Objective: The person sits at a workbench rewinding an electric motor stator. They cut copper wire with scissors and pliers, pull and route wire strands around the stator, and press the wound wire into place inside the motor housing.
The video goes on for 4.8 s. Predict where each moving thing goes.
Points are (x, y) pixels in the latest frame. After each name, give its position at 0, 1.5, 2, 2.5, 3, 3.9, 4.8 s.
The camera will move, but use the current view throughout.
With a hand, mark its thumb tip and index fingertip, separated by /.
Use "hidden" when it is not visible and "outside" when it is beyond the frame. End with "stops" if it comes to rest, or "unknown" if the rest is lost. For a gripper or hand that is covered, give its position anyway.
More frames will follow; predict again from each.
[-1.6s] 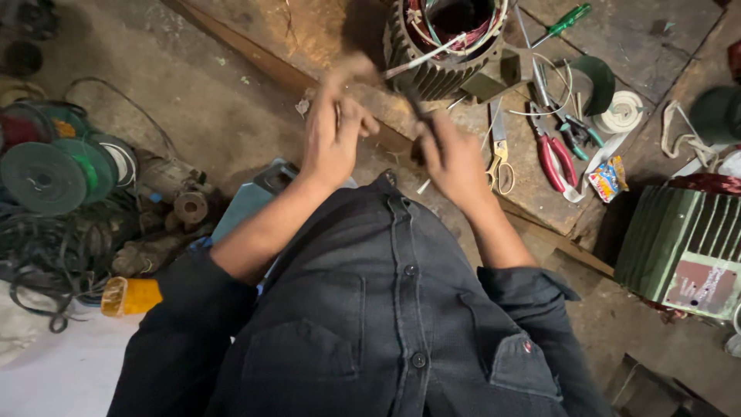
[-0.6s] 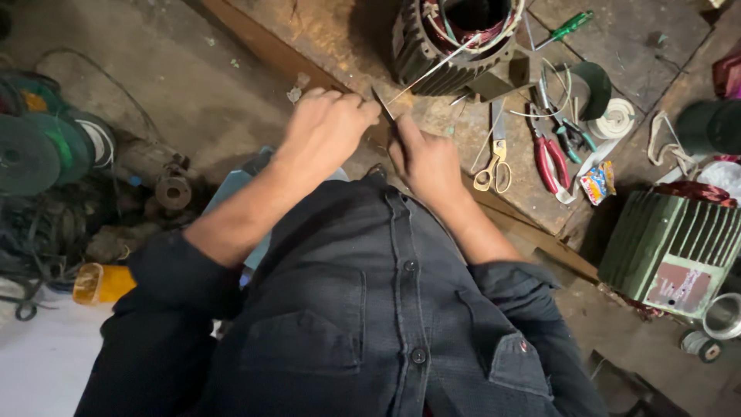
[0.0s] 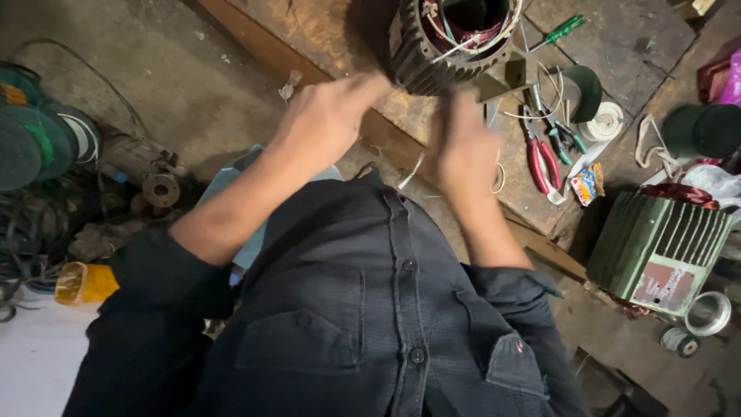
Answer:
thin dark scraping knife: (446, 98) (396, 106) (405, 113) (428, 83) (404, 111) (405, 94) (416, 111)
copper lead wire with white sleeve: (433, 61) (420, 71) (429, 74) (423, 67) (431, 74) (433, 68) (441, 77)
left hand: (366, 96)/(379, 88) (354, 113)/(382, 91) (367, 125)/(381, 105) (353, 108)/(382, 91) (365, 118)/(381, 105) (372, 106)/(397, 95) (390, 132)/(400, 118)
right hand: (438, 111)/(450, 96) (414, 129)/(422, 96) (412, 128)/(418, 110) (424, 111)/(430, 109) (407, 127)/(415, 117) (434, 115)/(437, 105) (420, 128)/(428, 120)

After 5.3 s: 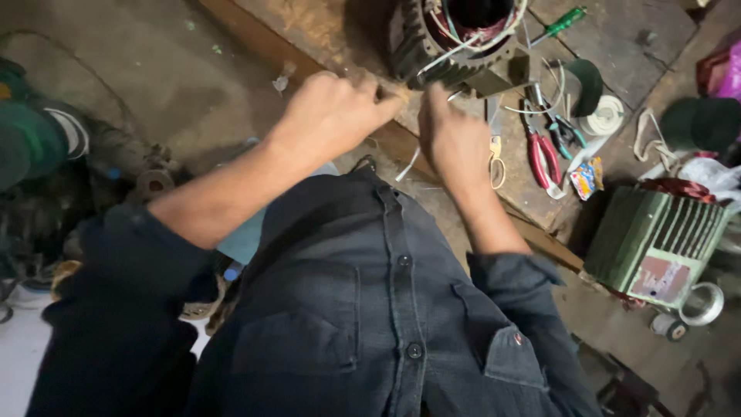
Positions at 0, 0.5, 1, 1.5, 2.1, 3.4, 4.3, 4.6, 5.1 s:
thin dark scraping knife: (421, 81) (427, 68) (395, 111) (422, 84) (399, 112) (391, 121) (423, 83) (410, 101) (473, 133)
copper lead wire with white sleeve: (431, 65) (429, 55) (429, 68) (416, 61) (421, 69) (425, 69) (431, 64) (419, 70) (422, 84)
left hand: (365, 105)/(382, 95) (360, 107)/(378, 90) (381, 120)/(387, 114) (353, 97)/(380, 84) (366, 115)/(372, 105) (375, 111)/(381, 97) (357, 108)/(385, 89) (355, 111)/(383, 94) (327, 85)/(344, 75)
right hand: (422, 110)/(428, 96) (408, 115)/(413, 107) (410, 123)/(416, 111) (417, 111)/(423, 95) (402, 125)/(409, 112) (402, 126)/(411, 115) (406, 113)/(417, 103) (408, 116)/(416, 106) (466, 143)/(472, 140)

